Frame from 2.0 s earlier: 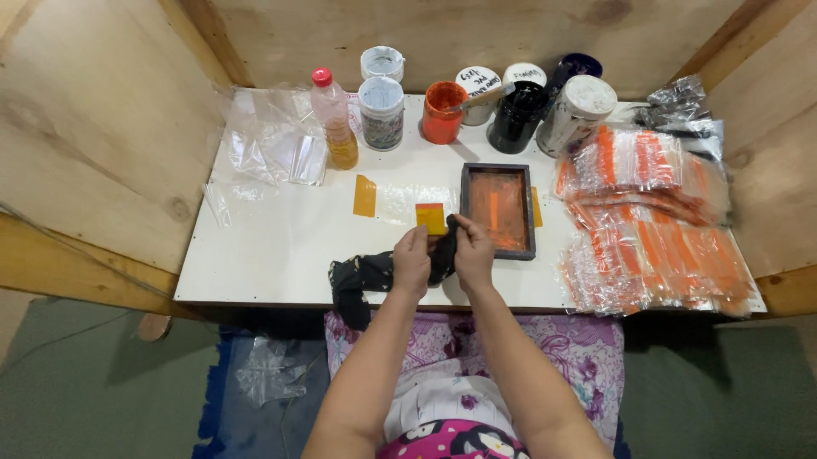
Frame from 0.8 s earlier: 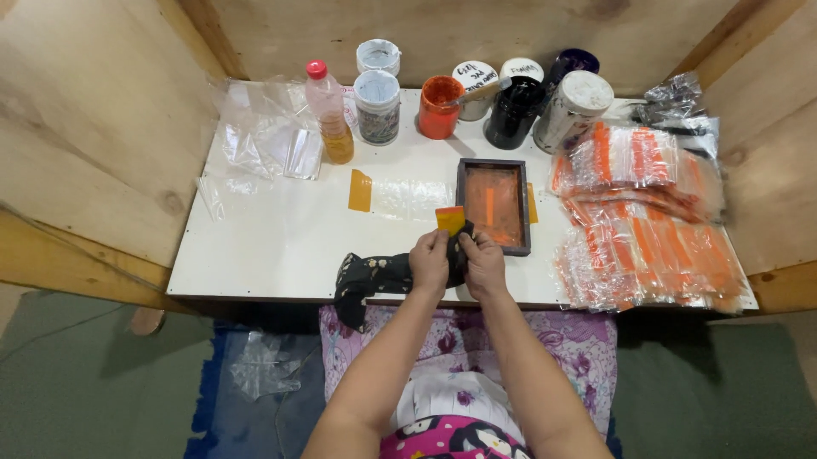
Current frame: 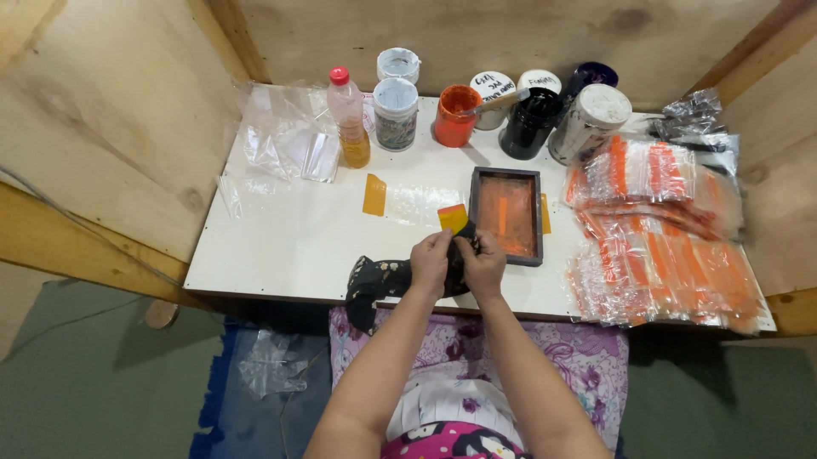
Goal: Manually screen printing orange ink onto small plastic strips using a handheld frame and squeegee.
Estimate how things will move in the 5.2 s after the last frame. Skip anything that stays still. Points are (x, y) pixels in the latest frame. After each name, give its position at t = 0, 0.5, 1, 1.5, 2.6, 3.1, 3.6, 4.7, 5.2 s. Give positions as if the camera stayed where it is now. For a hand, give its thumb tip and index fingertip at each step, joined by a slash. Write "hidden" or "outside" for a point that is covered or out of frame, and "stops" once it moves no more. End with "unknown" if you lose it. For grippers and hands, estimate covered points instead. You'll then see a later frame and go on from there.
small yellow squeegee: (453, 218) (457, 219) (461, 229) (461, 220) (459, 187) (405, 192) (410, 214) (460, 169) (452, 167)
black floral cloth: (393, 277) (414, 273) (419, 273) (412, 274) (443, 270) (424, 276) (428, 271) (425, 273) (443, 267)
dark screen printing frame with orange mesh: (507, 214) (507, 214) (506, 204) (498, 199) (458, 194) (456, 197) (456, 189) (439, 184) (435, 194)
left hand: (448, 230)/(452, 233) (445, 227)/(454, 233) (450, 235)/(458, 244) (450, 227)/(456, 234) (448, 189)/(446, 193) (391, 196)/(397, 203) (400, 224)/(404, 228) (450, 166)/(444, 179) (439, 165)/(442, 177)
right hand: (457, 236)/(461, 238) (526, 258)/(538, 264) (523, 252)/(526, 255) (515, 244)/(522, 240) (494, 223)/(493, 221) (465, 237)/(461, 239) (463, 229)/(465, 224) (442, 240)/(442, 229) (491, 211)/(490, 206)

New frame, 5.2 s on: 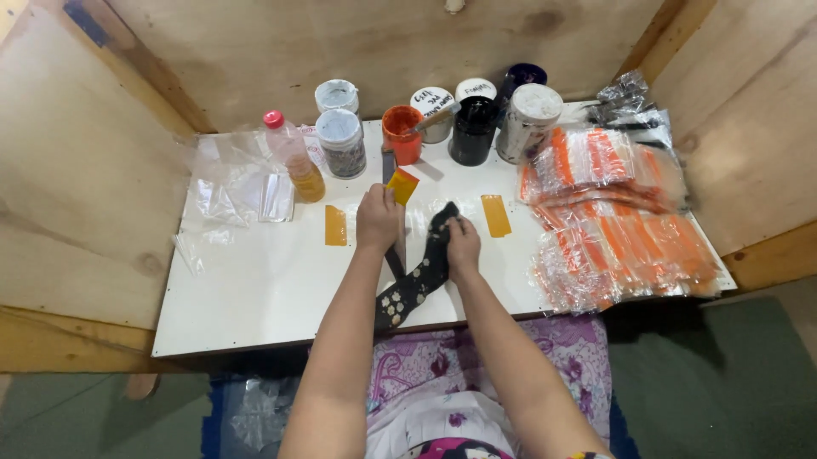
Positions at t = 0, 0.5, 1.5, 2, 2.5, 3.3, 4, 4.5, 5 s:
black floral cloth: (415, 283) (394, 300) (400, 302) (398, 292) stops
left hand: (388, 187)/(394, 197) (378, 189)/(383, 202) (382, 188)/(390, 198) (384, 188)/(391, 199) (393, 187)/(396, 197) (390, 187)/(397, 199) (378, 189)/(386, 199) (371, 189)/(381, 200) (380, 188)/(388, 200)
right hand: (451, 220)/(450, 215) (394, 230)/(389, 220) (401, 224)/(399, 225) (403, 188)/(405, 178) (400, 208)/(400, 206) (408, 204)/(412, 200) (395, 222)/(394, 217) (396, 191)/(397, 189) (400, 192)/(401, 184)

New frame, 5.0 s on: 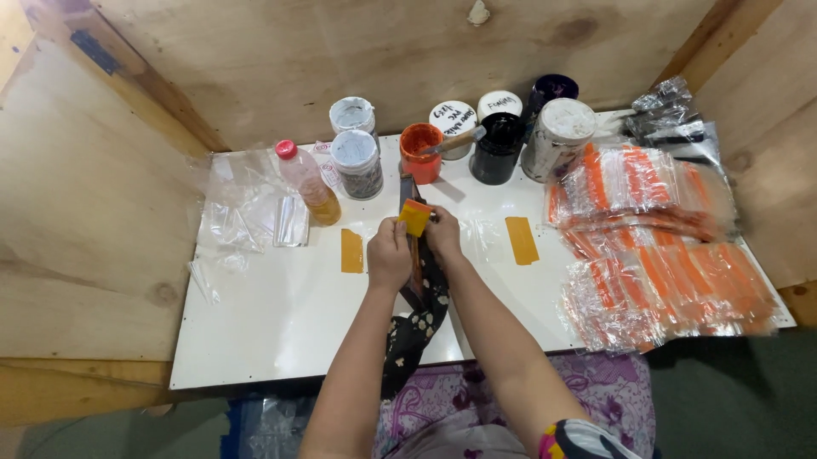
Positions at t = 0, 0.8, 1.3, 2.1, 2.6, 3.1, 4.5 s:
black floral cloth: (420, 321) (420, 332) (420, 335) (419, 326) (421, 342) (425, 343) (459, 337)
left hand: (398, 220)/(407, 230) (398, 219)/(405, 229) (403, 221)/(409, 230) (387, 221)/(395, 230) (398, 220)/(405, 229) (401, 220)/(409, 230) (417, 220)/(422, 227)
right hand: (418, 216)/(419, 206) (417, 253)/(415, 244) (421, 258)/(417, 248) (415, 194)/(416, 183) (418, 247)/(415, 237) (426, 262)/(418, 253) (477, 282)/(482, 260)

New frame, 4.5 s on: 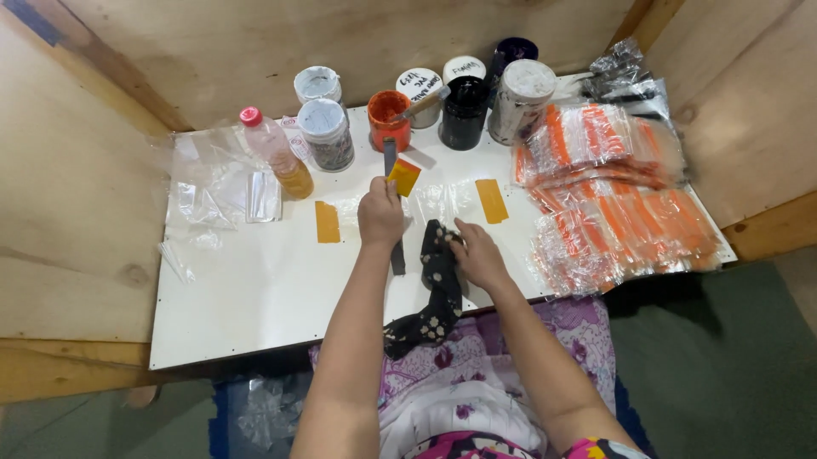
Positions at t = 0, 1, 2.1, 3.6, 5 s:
small yellow squeegee: (403, 176) (429, 175) (341, 215) (410, 229) (436, 229)
black floral cloth: (439, 296) (297, 285) stops
dark screen printing frame with orange mesh: (394, 207) (408, 188) (415, 201) (456, 214) (461, 207)
left hand: (391, 181)/(396, 189) (417, 177)/(420, 194) (332, 224)/(343, 229) (396, 239)/(410, 240) (426, 233)/(430, 240)
right hand: (454, 241)/(457, 220) (410, 277)/(421, 270) (444, 228)/(450, 222) (488, 245)/(496, 230) (491, 254)/(501, 235)

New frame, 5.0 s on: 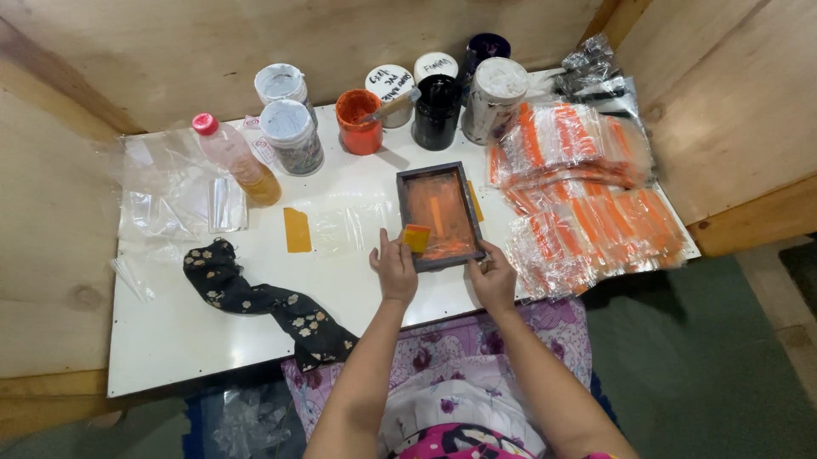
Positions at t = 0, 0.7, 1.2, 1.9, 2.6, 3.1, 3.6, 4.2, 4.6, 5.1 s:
small yellow squeegee: (415, 238) (417, 236) (413, 236) (502, 212) (471, 224) (459, 241) (429, 253) (440, 200) (437, 224) (443, 233)
left hand: (405, 243)/(409, 249) (407, 241)/(411, 247) (400, 245)/(408, 246) (419, 245)/(403, 230) (443, 261)/(413, 226) (442, 264)/(416, 240) (434, 269)/(416, 240) (445, 267)/(418, 240) stops
right hand: (471, 262)/(480, 242) (473, 261)/(476, 244) (466, 258)/(464, 252) (509, 219)/(507, 217) (475, 221)/(475, 214) (471, 235)/(468, 237) (438, 254)/(440, 256) (443, 201)/(444, 194) (440, 242)/(441, 229) (444, 240)/(445, 226)

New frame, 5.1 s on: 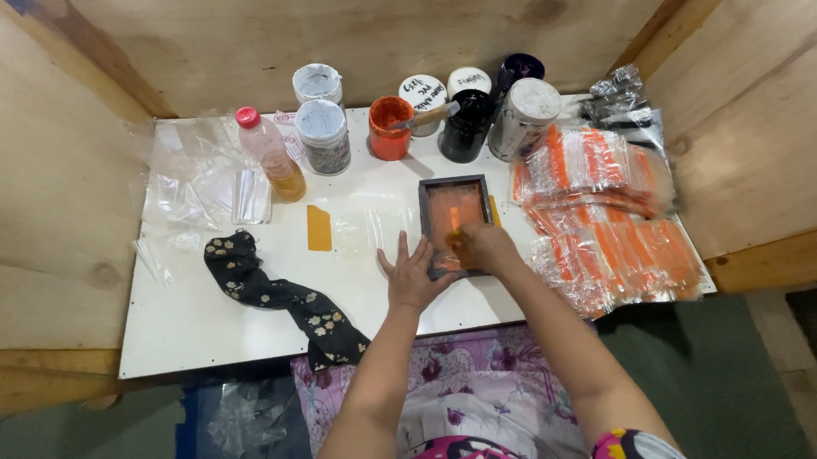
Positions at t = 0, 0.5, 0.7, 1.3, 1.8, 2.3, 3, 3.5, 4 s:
small yellow squeegee: (456, 240) (451, 223) (454, 243) (457, 258) (452, 234) (453, 203) (451, 234) (478, 232) (457, 200)
right hand: (455, 247)/(458, 233) (457, 220)/(457, 217) (462, 247)/(460, 241) (460, 259)/(453, 254) (454, 232)/(452, 223) (456, 201)/(455, 193) (456, 242)/(455, 242) (477, 236)/(481, 232) (459, 200)/(456, 194)

